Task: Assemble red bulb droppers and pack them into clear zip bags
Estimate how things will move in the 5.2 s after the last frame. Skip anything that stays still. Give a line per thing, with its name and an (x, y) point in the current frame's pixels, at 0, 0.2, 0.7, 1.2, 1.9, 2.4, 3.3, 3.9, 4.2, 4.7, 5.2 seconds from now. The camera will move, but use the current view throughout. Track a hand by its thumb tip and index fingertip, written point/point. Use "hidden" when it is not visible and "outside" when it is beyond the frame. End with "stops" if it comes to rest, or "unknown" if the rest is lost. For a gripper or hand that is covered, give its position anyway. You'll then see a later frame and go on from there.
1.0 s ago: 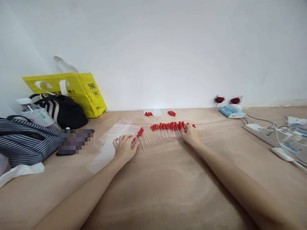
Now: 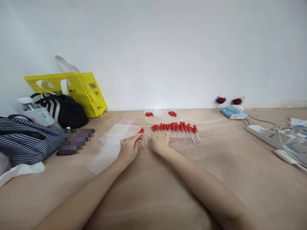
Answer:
red rubber bulb: (137, 141) (145, 144) (156, 157) (156, 153) (155, 156) (157, 161) (157, 156) (160, 123) (160, 126) hidden hidden
clear glass dropper tube: (149, 135) (159, 142) (172, 155) (173, 150) (165, 157) (166, 161) (164, 158) (161, 132) hidden hidden hidden
clear glass dropper tube: hidden hidden (147, 139) (147, 139) (147, 139) (147, 139) (147, 139) (147, 139) (147, 139) (146, 139) (160, 139)
left hand: (140, 140)/(143, 137) (146, 145)/(149, 144) (153, 163)/(157, 158) (156, 154)/(159, 154) (157, 156)/(158, 158) (160, 161)/(161, 163) (158, 157)/(160, 159) (141, 144)/(135, 143) (138, 141)/(137, 138) (138, 139)/(137, 139) (140, 139)/(144, 135)
right hand: (155, 140)/(155, 138) (168, 144)/(167, 143) (178, 156)/(177, 151) (177, 153)/(177, 154) (171, 159)/(169, 161) (171, 161)/(169, 163) (168, 160)/(165, 160) (161, 129)/(161, 129) (159, 131)/(159, 133) (145, 137)/(150, 139) (164, 142)/(164, 143)

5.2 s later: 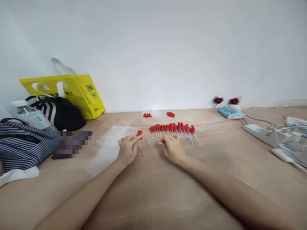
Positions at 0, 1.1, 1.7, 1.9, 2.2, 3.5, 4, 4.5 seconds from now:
red rubber bulb: hidden (154, 157) (154, 155) (154, 155) (155, 158) (161, 130) (153, 129) hidden
clear glass dropper tube: (157, 141) (177, 143) (165, 155) (163, 156) (163, 159) (162, 139) hidden hidden
clear glass dropper tube: (148, 141) hidden hidden hidden hidden hidden hidden (142, 141)
left hand: (137, 141)/(142, 136) (156, 159)/(157, 158) (156, 156)/(158, 157) (156, 156)/(158, 157) (157, 159)/(159, 162) (136, 147)/(136, 145) (139, 146)/(139, 146) (139, 133)/(135, 136)
right hand: (162, 143)/(162, 144) (181, 145)/(177, 143) (169, 158)/(165, 157) (169, 160)/(163, 158) (171, 159)/(164, 159) (162, 139)/(161, 136) (153, 134)/(154, 134) (143, 141)/(148, 144)

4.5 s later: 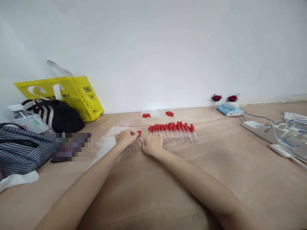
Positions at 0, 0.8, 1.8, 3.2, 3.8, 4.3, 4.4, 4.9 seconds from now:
red rubber bulb: (138, 133) (157, 163) (154, 156) (152, 155) (143, 129) (144, 123) (148, 129) (148, 129)
clear glass dropper tube: (141, 141) (171, 153) (163, 156) (161, 156) (146, 140) (149, 132) (150, 138) (150, 138)
left hand: (138, 133)/(135, 137) (154, 164)/(155, 164) (155, 157)/(158, 158) (156, 157)/(157, 155) (147, 130)/(142, 124) (148, 125)/(147, 125) (145, 126)/(143, 125) (142, 129)/(140, 128)
right hand: (142, 142)/(147, 144) (176, 155)/(180, 155) (169, 159)/(164, 159) (165, 158)/(161, 158) (173, 157)/(169, 151) (172, 156)/(169, 154) (172, 156)/(170, 156) (139, 150)/(146, 148)

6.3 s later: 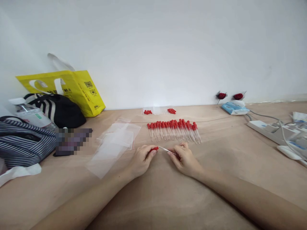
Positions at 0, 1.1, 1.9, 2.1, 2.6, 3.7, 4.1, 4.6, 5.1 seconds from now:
red rubber bulb: (155, 148) (156, 161) (152, 157) (149, 146) (143, 128) (146, 126) stops
clear glass dropper tube: (166, 150) (164, 160) (163, 156) (161, 150) (144, 141) (145, 135) stops
clear zip bag: (126, 135) (126, 135) (126, 135) (126, 135) (126, 135) (126, 135) (126, 135) (126, 131) (162, 166)
left hand: (155, 152)/(159, 150) (159, 162)/(160, 164) (155, 157)/(155, 159) (153, 148)/(153, 142) (150, 133)/(146, 130) (141, 126)/(140, 124) (124, 141)/(119, 134) (119, 133)/(123, 127) (152, 164)/(157, 145)
right hand: (170, 154)/(168, 154) (170, 160)/(166, 162) (171, 155)/(170, 158) (168, 155)/(166, 159) (168, 154)/(167, 152) (174, 151)/(174, 153) (174, 152)/(173, 154) (174, 152)/(173, 154) (176, 157)/(171, 148)

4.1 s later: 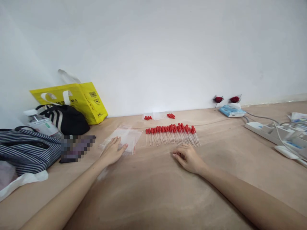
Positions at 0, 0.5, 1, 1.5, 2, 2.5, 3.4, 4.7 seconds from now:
clear zip bag: (128, 140) (127, 136) (160, 167) (161, 165) (162, 164) (163, 164) (168, 160) (169, 160)
red bulb dropper: hidden hidden hidden hidden (183, 132) (187, 144) (179, 155) (168, 162)
left hand: (126, 147)/(122, 140) (121, 138)/(125, 133) (153, 167)/(157, 149) (161, 180)/(165, 158) unknown
right hand: (174, 155)/(174, 158) (174, 156)/(173, 158) (176, 161)/(171, 152) (178, 140)/(179, 142) (172, 131)/(174, 133) (186, 137)/(192, 123) (186, 148)/(186, 146) (178, 123)/(178, 123)

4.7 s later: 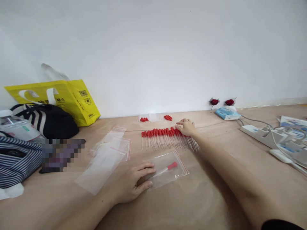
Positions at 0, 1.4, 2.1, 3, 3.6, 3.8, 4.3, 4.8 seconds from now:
red bulb dropper: (185, 136) (177, 163) (168, 164) (168, 164) (168, 164) (168, 164) (168, 164) (166, 167)
red bulb dropper: hidden (195, 139) (193, 137) (195, 148) (180, 166) (175, 171) (170, 171) (170, 173)
left hand: (151, 183)/(158, 172) (153, 182)/(156, 164) (151, 180)/(158, 169) (151, 183)/(158, 167) (152, 185)/(156, 163) (152, 185)/(156, 163) (151, 186)/(158, 165) (151, 186)/(159, 167)
right hand: (176, 126)/(176, 125) (185, 162)/(182, 154) (185, 130)/(185, 132) (199, 135)/(200, 140) (189, 164)/(187, 160) (184, 171)/(183, 167) (180, 160)/(175, 158) (183, 154)/(182, 156)

